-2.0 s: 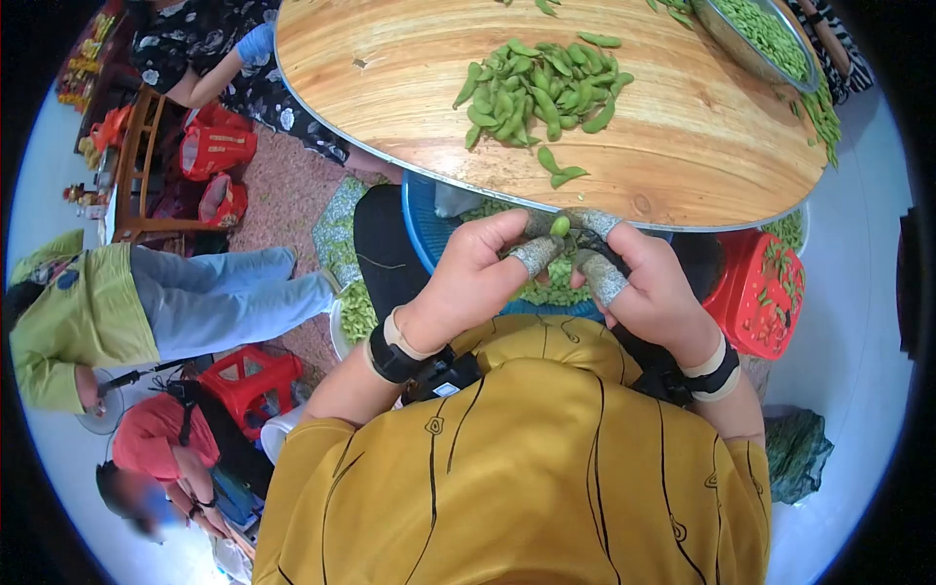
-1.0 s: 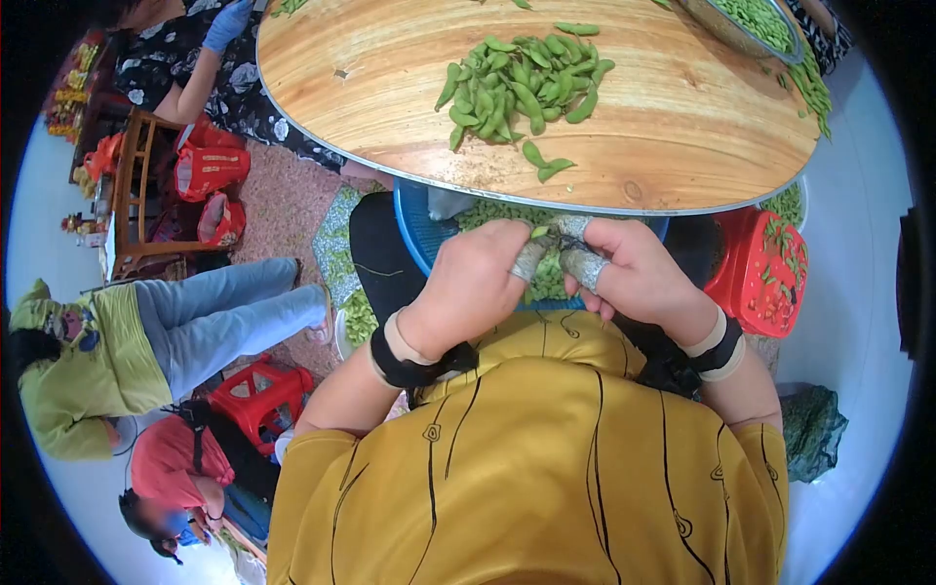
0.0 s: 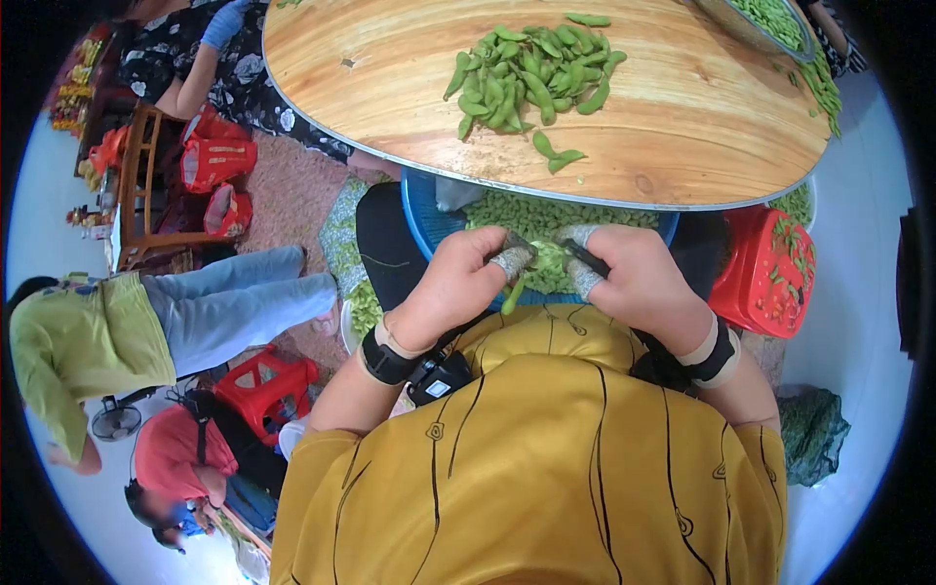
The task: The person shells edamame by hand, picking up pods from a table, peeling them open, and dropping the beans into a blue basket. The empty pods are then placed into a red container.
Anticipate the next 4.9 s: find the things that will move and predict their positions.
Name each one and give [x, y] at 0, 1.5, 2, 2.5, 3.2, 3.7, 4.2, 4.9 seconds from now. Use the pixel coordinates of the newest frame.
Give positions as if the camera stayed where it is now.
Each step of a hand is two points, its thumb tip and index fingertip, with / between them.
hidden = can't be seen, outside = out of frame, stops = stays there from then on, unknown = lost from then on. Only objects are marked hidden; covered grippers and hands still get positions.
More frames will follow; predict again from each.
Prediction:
small dark shelling blade: [584, 256] [577, 249] [637, 211] [614, 219] [604, 221] [600, 227] [602, 228] [579, 262]
green edamame pod: [544, 252] [545, 244] [559, 233] hidden hidden hidden hidden hidden
green edamame pod: [513, 295] [506, 275] [526, 239] [548, 198] [565, 212] [568, 221] [572, 230] [558, 265]
left hand: [514, 259]/[521, 259] [526, 216]/[538, 210] [462, 216]/[477, 190] [530, 225]/[555, 215] [539, 249]/[571, 237] [549, 248]/[577, 253] [567, 256]/[584, 267] [547, 269]/[537, 293]
right hand: [581, 276]/[583, 256] [563, 263]/[564, 237] [597, 238]/[596, 219] [608, 246]/[583, 211] [607, 249]/[572, 221] [602, 250]/[566, 222] [594, 251]/[573, 241] [576, 276]/[570, 251]

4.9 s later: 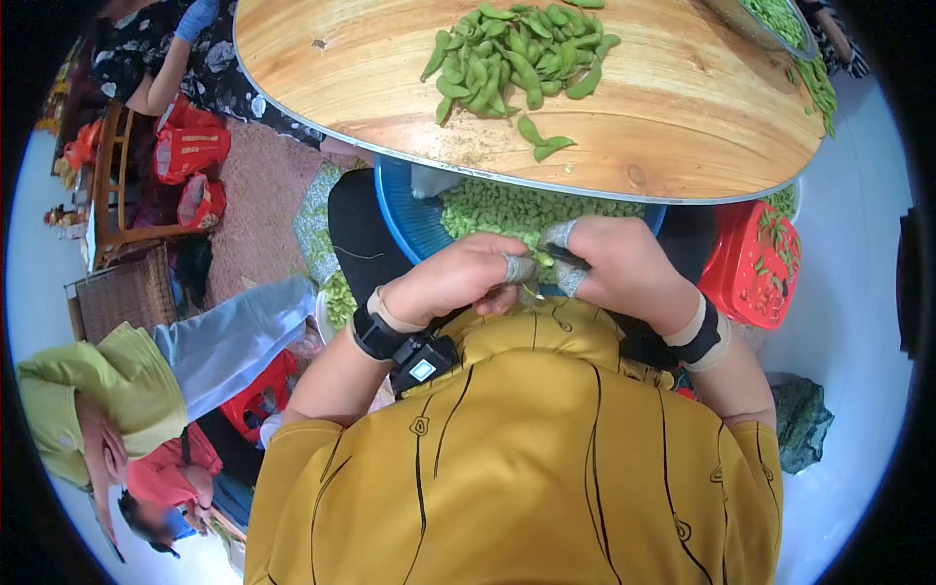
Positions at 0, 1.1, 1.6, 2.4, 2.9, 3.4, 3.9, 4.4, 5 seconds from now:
small dark shelling blade: [566, 257] [569, 248] [564, 245] [604, 176] [597, 201] [579, 214] [582, 216] [579, 250] [567, 157]
green edamame pod: [543, 260] [530, 240] [517, 248] hidden hidden hidden hidden hidden hidden
curved green edamame pod: [553, 146] [553, 146] [553, 146] [532, 164] [520, 175] [541, 206] [545, 209] [544, 268] hidden
left hand: [531, 265]/[520, 290] [523, 232]/[535, 233] [495, 259]/[503, 263] [500, 209]/[516, 191] [508, 204]/[531, 198] [518, 224]/[521, 227] [524, 211]/[555, 219] [517, 258]/[539, 273] [318, 262]/[312, 256]
right hand: [562, 271]/[556, 246] [555, 266]/[548, 247] [548, 262]/[554, 251] [569, 178]/[591, 166] [581, 225]/[576, 178] [575, 234]/[542, 194] [570, 239]/[540, 208] [562, 281]/[553, 241] [576, 171]/[576, 150]

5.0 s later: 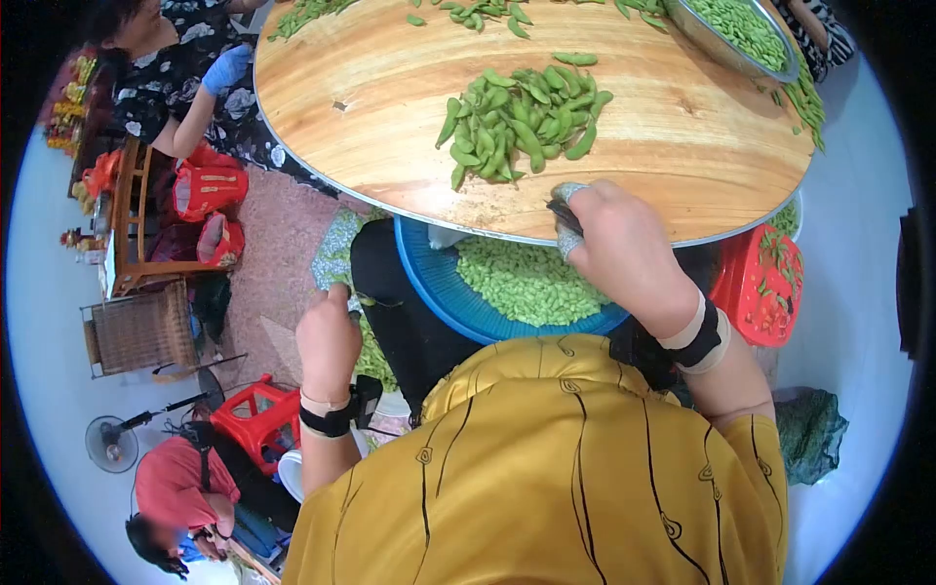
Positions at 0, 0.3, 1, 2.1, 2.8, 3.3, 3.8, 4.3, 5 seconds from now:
small dark shelling blade: [566, 216] [582, 228] [597, 253] [590, 262] [593, 254] [585, 254] [590, 258] [589, 272] [565, 276]
short green edamame pod: hidden hidden [548, 258] [550, 249] [556, 245] [546, 253] [548, 242] [552, 286] [526, 283]
left hand: [346, 311]/[341, 304] [519, 297]/[513, 278] [520, 283]/[531, 262] [535, 276]/[553, 270] [533, 263]/[544, 262] [539, 275]/[528, 256] [539, 258]/[543, 260] [532, 306]/[548, 310] [502, 290]/[513, 305]
right hand: [575, 229]/[574, 210] [555, 256]/[554, 245] [578, 268]/[569, 251] [580, 288]/[561, 260] [593, 276]/[557, 240] [587, 280]/[547, 253] [591, 285]/[557, 251] [570, 294]/[567, 268] [541, 292]/[534, 278]

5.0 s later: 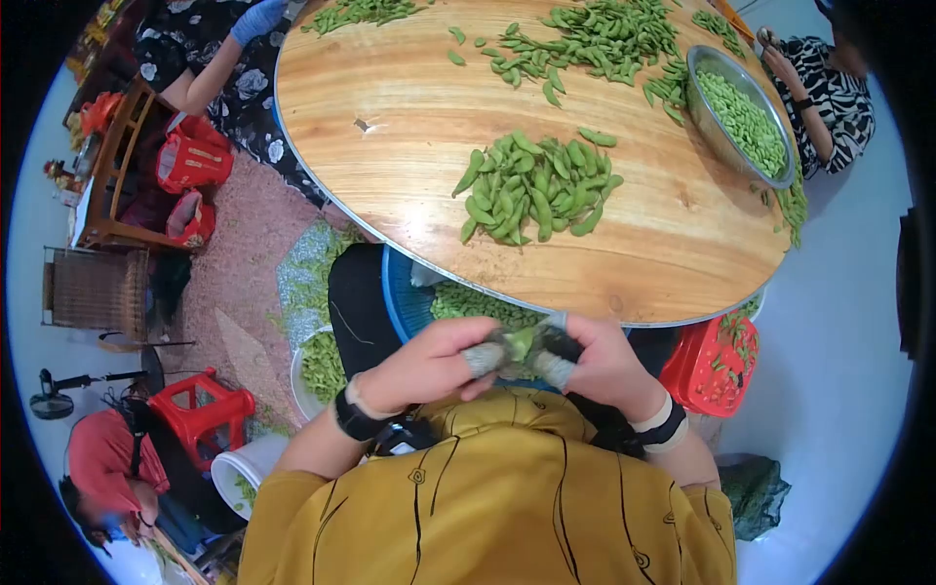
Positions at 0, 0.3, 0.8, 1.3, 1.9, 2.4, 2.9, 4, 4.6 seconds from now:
small dark shelling blade: [559, 344] [569, 252] [604, 273] [595, 310] [577, 318] [573, 335] [560, 335] [564, 333] [569, 345]
short green edamame pod: [519, 344] [344, 306] hidden hidden hidden hidden hidden hidden hidden
green edamame pod: hidden hidden hidden [566, 288] [552, 316] [542, 336] [540, 357] [535, 318] [545, 339]
left hand: [503, 350]/[508, 363] [341, 331]/[325, 327] [523, 292]/[545, 260] [550, 320]/[564, 322] [538, 346]/[526, 336] [522, 333]/[527, 361] [520, 368]/[527, 374] [520, 336]/[534, 323] [531, 332]/[550, 339]
right hand: [535, 355]/[529, 341] [543, 270]/[555, 252] [572, 285]/[579, 276] [592, 334]/[569, 292] [573, 329]/[549, 320] [576, 348]/[546, 337] [554, 358]/[567, 337] [562, 348]/[541, 311] [562, 349]/[552, 315]

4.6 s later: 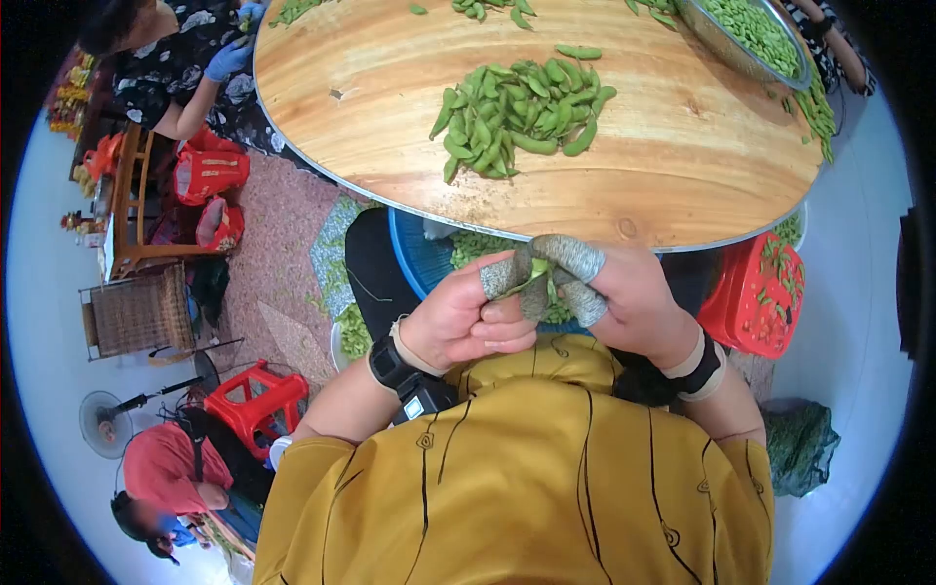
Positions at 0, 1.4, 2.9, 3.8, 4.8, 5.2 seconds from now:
small dark shelling blade: [565, 276] [559, 169] [573, 215] [563, 240] [557, 294] [567, 278]
plump green edamame pod: [582, 139] hidden [542, 206] [534, 240] [526, 332] [526, 260]
left hand: [518, 266]/[540, 271] [334, 330]/[322, 281] [516, 233]/[514, 220] [513, 249]/[522, 259] [508, 341]/[500, 356] [506, 287]/[521, 285]
right hand: [559, 282]/[538, 244] [563, 178]/[552, 151] [569, 236]/[541, 213] [558, 253]/[535, 246] [536, 330]/[533, 302] [535, 305]/[532, 273]

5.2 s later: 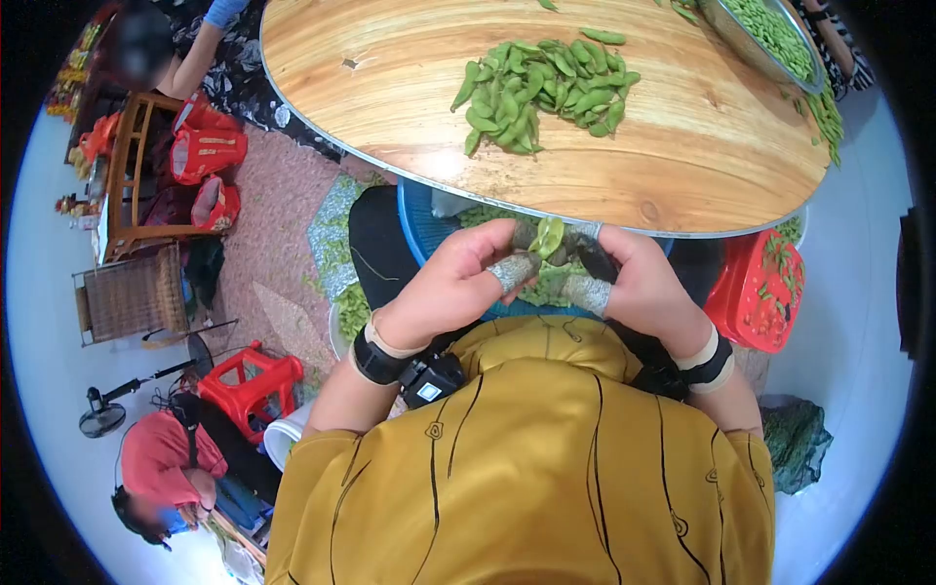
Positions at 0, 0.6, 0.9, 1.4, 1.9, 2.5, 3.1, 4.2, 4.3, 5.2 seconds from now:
small dark shelling blade: [594, 257] [633, 224] [616, 220] [605, 240] [611, 266] [640, 98] [663, 172] [619, 216] [622, 213] [610, 217]
long green edamame pod: hidden [589, 239] [582, 223] [583, 213] [557, 270] hidden hidden hidden hidden hidden
left hand: [532, 264]/[547, 263] [543, 232]/[582, 247] [561, 254]/[562, 252] [547, 257]/[551, 244] [534, 268]/[540, 285] [402, 257]/[383, 255] [600, 183]/[627, 218] [579, 231]/[591, 230] [566, 233]/[580, 232] [577, 228]/[581, 230]
right hand: [561, 283]/[557, 251] [595, 241]/[581, 233] [587, 239]/[571, 230] [591, 256]/[602, 236] [576, 292]/[572, 282] [623, 109]/[638, 97] [625, 195]/[621, 161] [618, 238]/[587, 212] [621, 235]/[590, 209] [611, 236]/[586, 224]

